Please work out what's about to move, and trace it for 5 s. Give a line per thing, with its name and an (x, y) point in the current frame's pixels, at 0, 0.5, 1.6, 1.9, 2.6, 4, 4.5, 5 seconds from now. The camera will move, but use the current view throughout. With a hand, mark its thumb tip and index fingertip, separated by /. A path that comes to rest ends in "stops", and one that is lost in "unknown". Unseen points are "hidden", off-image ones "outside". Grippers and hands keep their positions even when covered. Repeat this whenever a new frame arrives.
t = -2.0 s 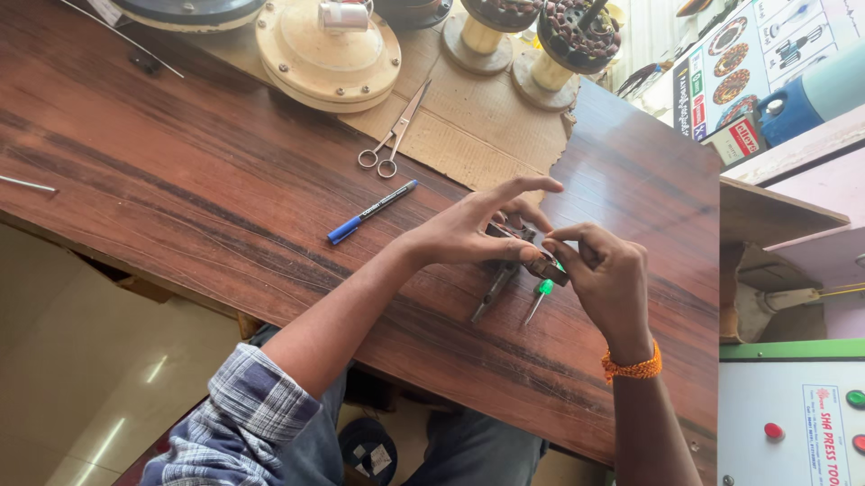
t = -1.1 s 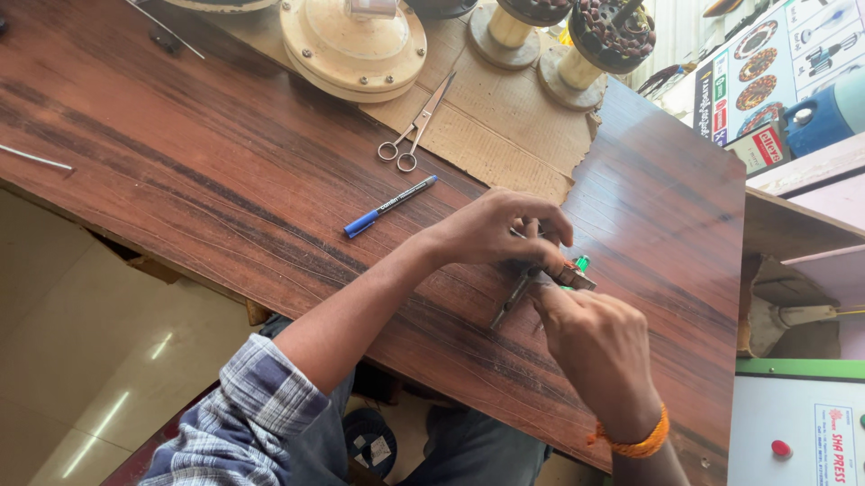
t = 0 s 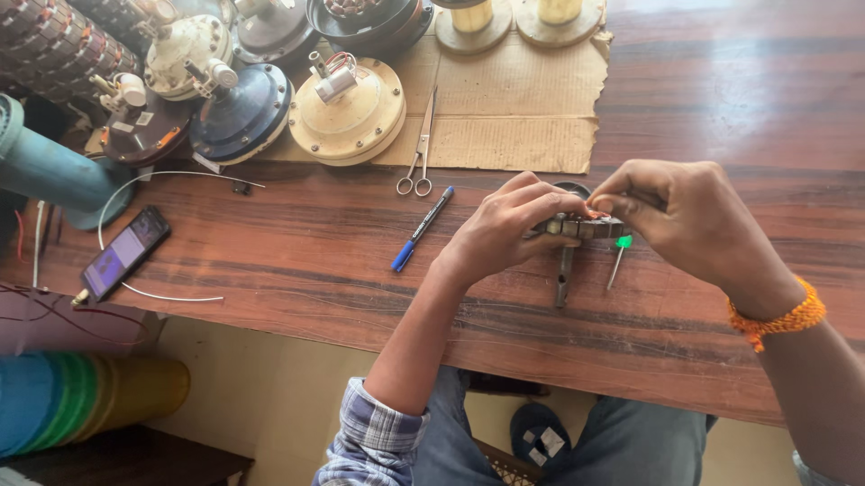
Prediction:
metal fan stator with copper windings and shaft: (578, 227) (581, 230) (582, 228) (583, 223) (589, 220) (609, 227) (629, 207) (621, 201)
left hand: (572, 244)/(585, 203) (585, 272)/(594, 211) (585, 213)/(594, 207) (580, 220)/(599, 211) (585, 244)/(622, 191) (598, 253)/(602, 206) (647, 233)/(629, 205) (634, 173)/(635, 126)
right hand: (606, 202)/(600, 196) (604, 169)/(602, 166) (610, 173)/(613, 169) (610, 236)/(611, 221) (632, 295)/(623, 293) (636, 164)/(636, 160) (631, 150)/(633, 148) unknown

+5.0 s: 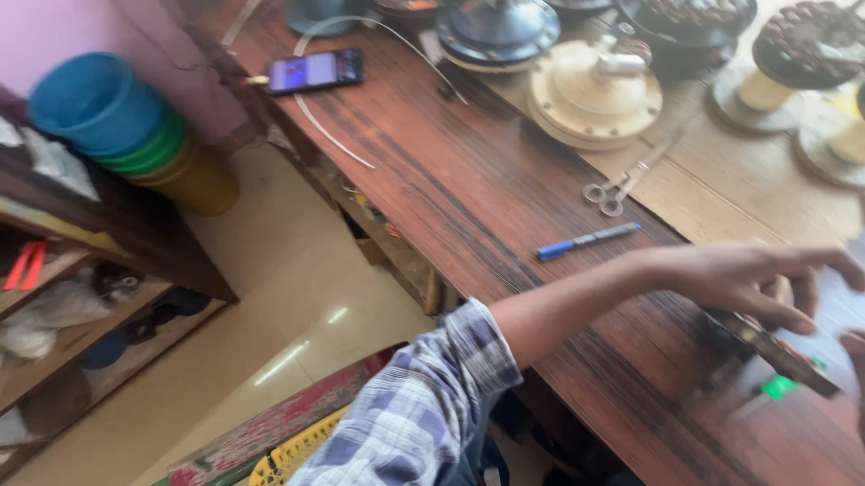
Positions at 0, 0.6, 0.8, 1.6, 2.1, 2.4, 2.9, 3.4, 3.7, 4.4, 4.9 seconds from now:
metal fan stator with copper windings and shaft: (770, 351) (737, 342) (737, 339) (755, 363) (772, 364) (774, 369) (774, 354) (764, 345) (755, 341) (764, 350) (774, 358)
left hand: (814, 338)/(842, 298) (749, 333)/(804, 331) (757, 338)/(792, 335) (754, 386)/(789, 356) (771, 388)/(790, 350) (754, 377)/(822, 345) (745, 399)/(768, 339) (799, 345)/(846, 323) (777, 336)/(814, 329) (769, 353)/(812, 341) (771, 384)/(801, 352)

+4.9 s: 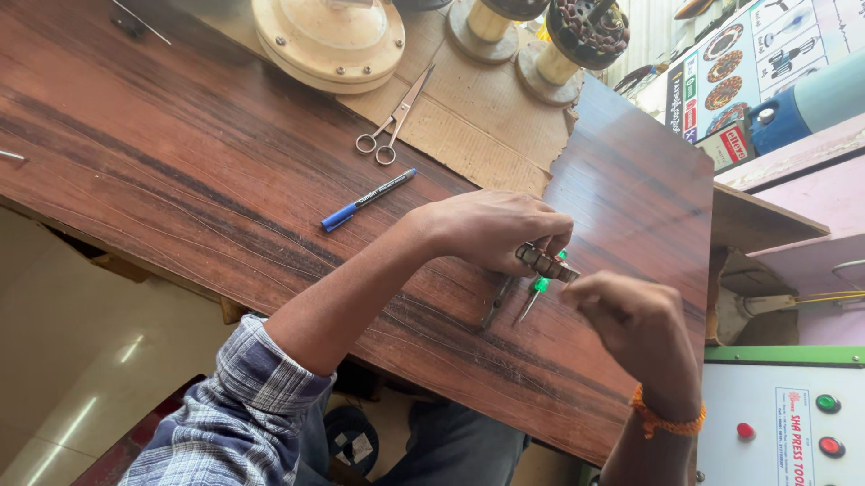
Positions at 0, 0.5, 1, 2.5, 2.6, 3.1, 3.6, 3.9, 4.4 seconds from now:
metal fan stator with copper windings and shaft: (537, 259) (537, 261) (546, 269) (522, 248) (526, 250) (535, 257) stops
left hand: (539, 280)/(552, 248) (538, 275)/(549, 241) (529, 265)/(551, 246) (550, 197)/(543, 234) (552, 205)/(545, 234) (537, 284)/(558, 252) (544, 278)/(539, 243) (538, 279)/(544, 245) (542, 294)/(534, 246)
right hand: (572, 297)/(567, 289) (568, 244)/(566, 245) (564, 240)/(561, 238) (530, 276)/(529, 266) (519, 284)/(518, 274) (549, 310)/(544, 303) (574, 268)/(576, 265) (574, 239)/(573, 239) (571, 230)/(575, 233)

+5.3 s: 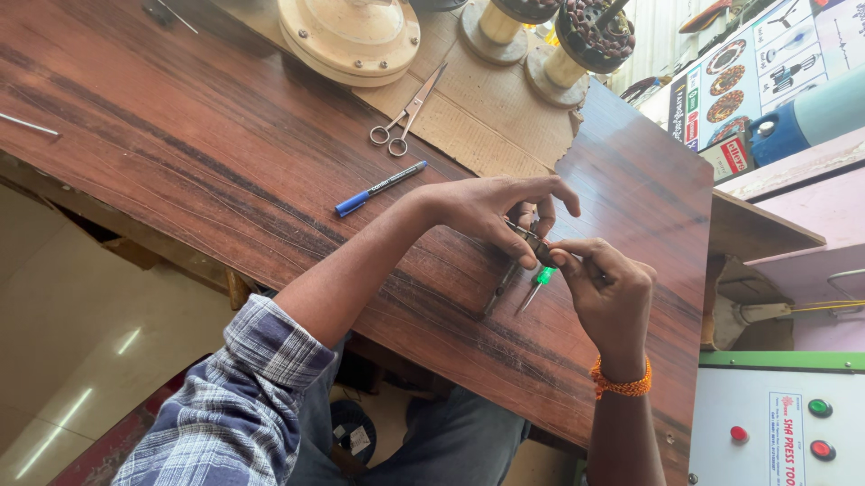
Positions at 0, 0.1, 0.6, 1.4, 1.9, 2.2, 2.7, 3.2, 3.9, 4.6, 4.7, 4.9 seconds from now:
left hand: (530, 272)/(578, 207) (535, 260)/(579, 199) (548, 229)/(587, 179) (539, 252)/(565, 230) (543, 267)/(556, 238) (541, 264)/(541, 234) (544, 266)/(543, 234) (531, 268)/(546, 239) (551, 229)/(581, 179) (544, 230)/(565, 219) (530, 268)/(568, 237) (528, 276)/(565, 251)
right hand: (559, 250)/(559, 241) (559, 249)/(559, 240) (562, 248)/(562, 239) (531, 289)/(527, 288) (589, 294)/(586, 292) (610, 257)/(602, 262) (595, 225)/(590, 231) (582, 215)/(586, 220) (558, 245)/(558, 236) (528, 269)/(533, 267) (529, 274)/(543, 285) (526, 284)/(536, 293)

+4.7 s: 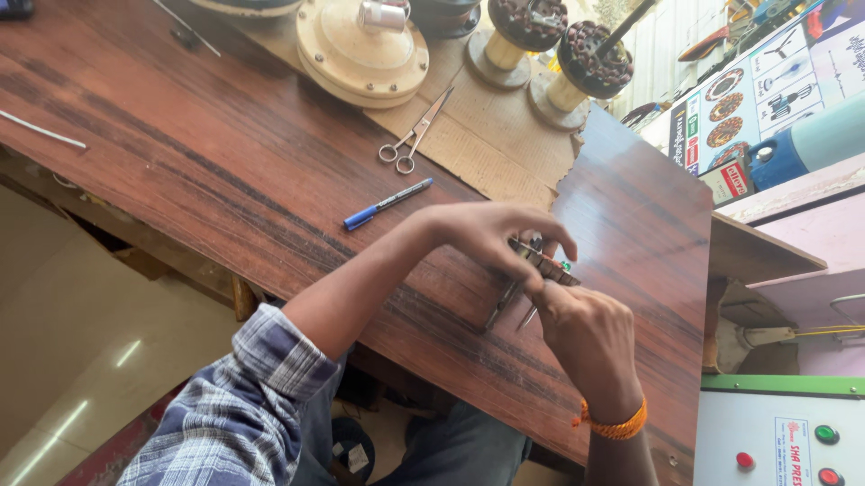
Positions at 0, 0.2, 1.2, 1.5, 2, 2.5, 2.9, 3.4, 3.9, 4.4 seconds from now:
left hand: (532, 284)/(569, 255) (530, 293)/(567, 268) (526, 279)/(553, 255) (527, 280)/(563, 254) (526, 292)/(527, 249) (557, 271)/(582, 224) (544, 242)/(561, 227) (545, 256)/(565, 237) (537, 280)/(551, 255) (536, 280)/(562, 259)
right hand: (531, 290)/(545, 302) (528, 301)/(538, 310) (570, 260)/(572, 255) (571, 250)/(574, 248) (571, 260)/(572, 260) (570, 268)/(570, 258) (555, 270)/(559, 261) (526, 305)/(515, 298) (580, 286)/(582, 280) (576, 256)/(576, 254)

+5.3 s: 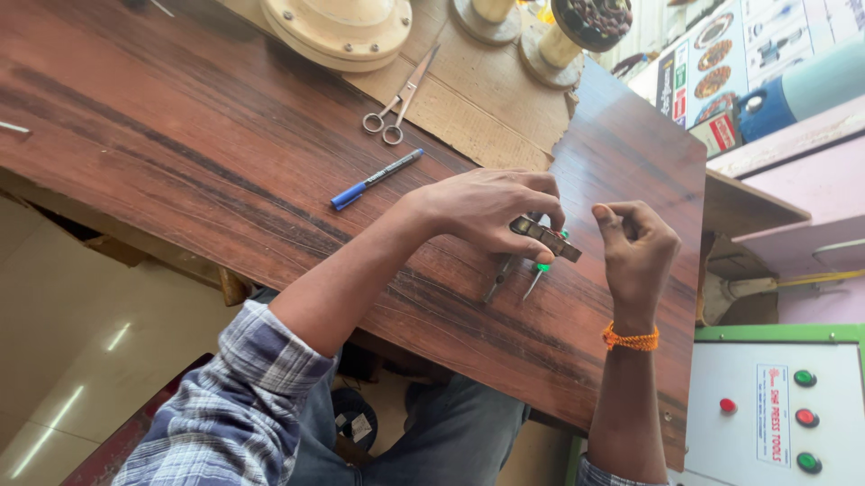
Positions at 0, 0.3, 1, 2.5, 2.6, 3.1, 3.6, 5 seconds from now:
metal fan stator with copper windings and shaft: (538, 235) (533, 229) (524, 226) (523, 222) (524, 223) (524, 224) (525, 226) (537, 240)
left hand: (542, 266)/(551, 231) (555, 210)/(545, 214) (550, 182)/(569, 199) (540, 161)/(545, 213) (541, 161)/(540, 217) (539, 163)/(538, 216) (542, 217)/(548, 217) (532, 265)/(568, 233)
right hand: (598, 208)/(601, 212) (576, 228)/(573, 219) (551, 234)/(554, 221) (541, 246)/(545, 246) (538, 248)/(543, 247) (539, 250)/(544, 251) (546, 249)/(549, 252) (554, 291)/(548, 289)

